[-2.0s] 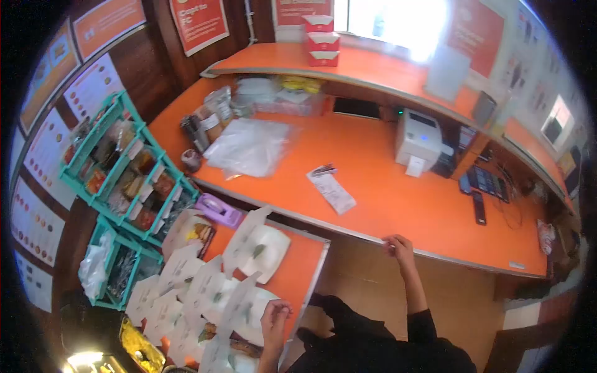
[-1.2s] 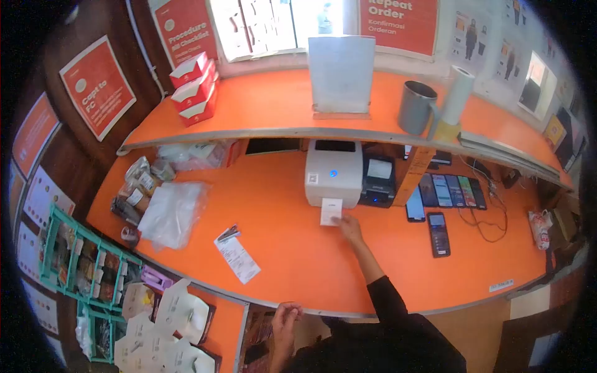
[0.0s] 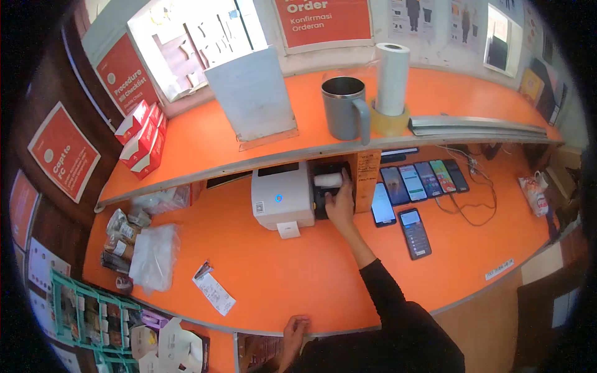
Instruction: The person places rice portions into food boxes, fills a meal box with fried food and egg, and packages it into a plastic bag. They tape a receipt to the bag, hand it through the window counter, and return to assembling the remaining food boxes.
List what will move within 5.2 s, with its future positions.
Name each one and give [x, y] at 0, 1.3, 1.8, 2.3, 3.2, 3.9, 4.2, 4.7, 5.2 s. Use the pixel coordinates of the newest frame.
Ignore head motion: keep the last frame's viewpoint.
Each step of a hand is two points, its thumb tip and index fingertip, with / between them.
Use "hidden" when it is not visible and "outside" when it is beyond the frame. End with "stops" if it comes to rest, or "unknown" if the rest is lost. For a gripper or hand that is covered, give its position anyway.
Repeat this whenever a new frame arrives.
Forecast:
white printed receipt: [327, 180] [345, 209] [354, 214] [348, 302] [196, 320] stops
orange-lidded meal box with katsu and egg: [145, 341] [145, 341] [145, 341] [145, 341] [145, 341] [145, 341] [145, 341] [152, 343] [130, 342]
left hand: [303, 321]/[306, 318] [345, 250]/[343, 233] [348, 237]/[345, 224] [315, 270]/[330, 261] [231, 300]/[223, 290] [186, 307]/[178, 299] [141, 344]/[141, 341] [162, 339]/[163, 334] [142, 341]/[143, 337]
right hand: [333, 190]/[346, 167] [348, 236]/[342, 227] [370, 239]/[365, 235] [341, 286]/[340, 284] [204, 271]/[194, 263] [200, 280]/[193, 272] [141, 322]/[137, 321] [136, 335]/[135, 334] [111, 329]/[111, 328]

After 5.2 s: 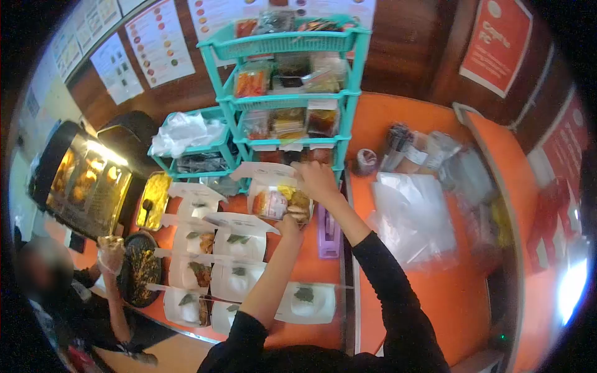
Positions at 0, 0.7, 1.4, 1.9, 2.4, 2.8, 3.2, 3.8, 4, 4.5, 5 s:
orange-lidded meal box with katsu and egg: [281, 200] [384, 327] outside [151, 332] [117, 297] [120, 287] [123, 289] [122, 288] [119, 278] [117, 247] [119, 241]
black serving scoop: [147, 206] [147, 206] [147, 206] [147, 206] [145, 201] [142, 219] [150, 222] [149, 225] [149, 221] [111, 204] [110, 234]
left hand: [286, 209]/[291, 206] [367, 341]/[359, 318] outside/[254, 368] [133, 332]/[145, 323] [104, 296]/[117, 291] [108, 287]/[120, 282] [111, 288]/[123, 284] [109, 287]/[123, 283] [107, 279]/[119, 273] [107, 249]/[117, 243] [109, 245]/[119, 238]
right hand: [297, 175]/[295, 169] [437, 330]/[440, 327] outside [129, 237]/[132, 222] [143, 207]/[146, 197] [144, 228]/[138, 215] [150, 232]/[150, 220] [149, 230]/[150, 219] [146, 224]/[153, 215] [109, 201]/[116, 205] [118, 246]/[112, 228]

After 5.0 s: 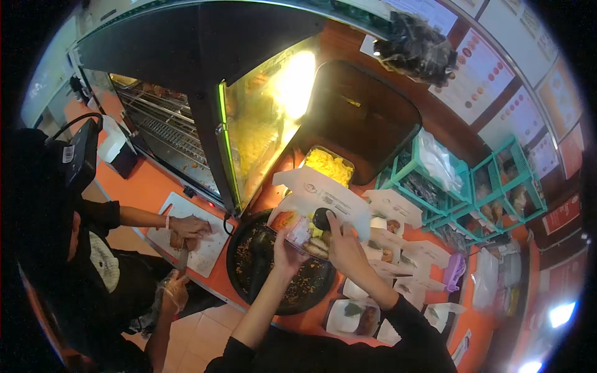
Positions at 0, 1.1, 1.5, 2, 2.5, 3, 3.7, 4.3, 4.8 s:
orange-lidded meal box with katsu and egg: [310, 228] [302, 301] outside outside outside outside outside outside outside
black serving scoop: [323, 219] [323, 192] stops
left hand: [287, 227]/[303, 221] [283, 302]/[300, 288] outside/[419, 367] outside outside outside outside outside outside
right hand: [332, 243]/[331, 213] [374, 245]/[378, 251] outside outside outside outside outside outside [473, 302]/[472, 299]

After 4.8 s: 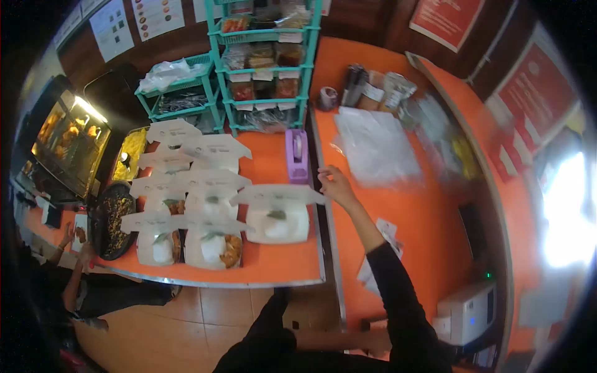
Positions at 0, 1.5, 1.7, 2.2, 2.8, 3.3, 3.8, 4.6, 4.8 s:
orange-lidded meal box with katsu and egg: [376, 336] [396, 323] [397, 324] [395, 318] [401, 323] stops
clear plastic carrier bag: hidden hidden hidden hidden [379, 150] [400, 160] [412, 160] [472, 216] [458, 240]
left hand: [388, 350]/[395, 341] [390, 344]/[409, 316] [398, 344]/[414, 315] [397, 337]/[411, 313] [374, 143]/[373, 139] [411, 146]/[409, 146] [401, 135]/[401, 135] [444, 250]/[450, 242] [436, 284]/[442, 278]
right hand: [318, 176]/[320, 173] [415, 333]/[415, 334] [400, 339]/[399, 340] [436, 263]/[439, 255] [395, 149]/[396, 146] [421, 152]/[423, 152] [437, 165]/[437, 162] [475, 232]/[472, 228] [465, 264]/[468, 255]

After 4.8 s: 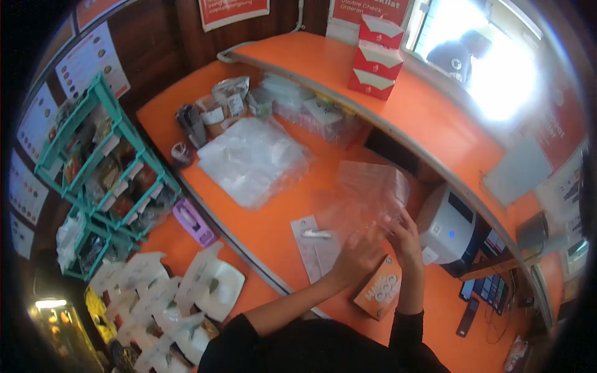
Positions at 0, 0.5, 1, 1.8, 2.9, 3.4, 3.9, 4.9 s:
clear plastic carrier bag: [366, 200] [397, 280] [434, 311] [442, 336] [303, 325] [131, 327] [94, 352] [183, 307]
left hand: [375, 252]/[377, 243] [423, 281]/[411, 280] [404, 325]/[412, 309] [376, 370]/[381, 364] [263, 360]/[258, 341] [135, 354]/[118, 344] [120, 366]/[108, 358] [181, 349]/[155, 329]
right hand: [389, 219]/[388, 206] [417, 283]/[419, 285] [459, 306]/[465, 299] [489, 304]/[488, 305] [353, 302]/[344, 293] [159, 313]/[150, 298] [70, 240]/[70, 230] [183, 362]/[166, 347]

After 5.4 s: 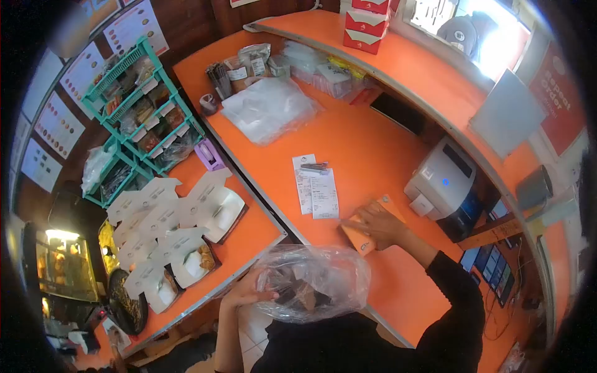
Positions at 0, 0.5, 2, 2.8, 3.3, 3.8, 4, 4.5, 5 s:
orange-lidded meal box with katsu and egg: [373, 225] [429, 222] [439, 262] [393, 256] [401, 251] [388, 260] [376, 279] [275, 260] [211, 231]
clear plastic carrier bag: [312, 283] [381, 266] [433, 258] [380, 265] [379, 246] [371, 256] [362, 282] [257, 265] [206, 244]
left hand: [276, 295]/[272, 266] [358, 275]/[358, 245] [472, 254]/[466, 237] [387, 260]/[383, 244] [400, 245]/[386, 245] [360, 242]/[360, 242] [373, 276]/[375, 271] [278, 272]/[276, 266] [206, 237]/[209, 234]
right hand: [372, 243]/[345, 217] [418, 243]/[449, 176] [430, 267]/[444, 245] [401, 253]/[407, 240] [406, 280]/[428, 263] [370, 268]/[381, 250] [373, 265]/[364, 262] [286, 165]/[284, 170] [201, 101]/[202, 98]

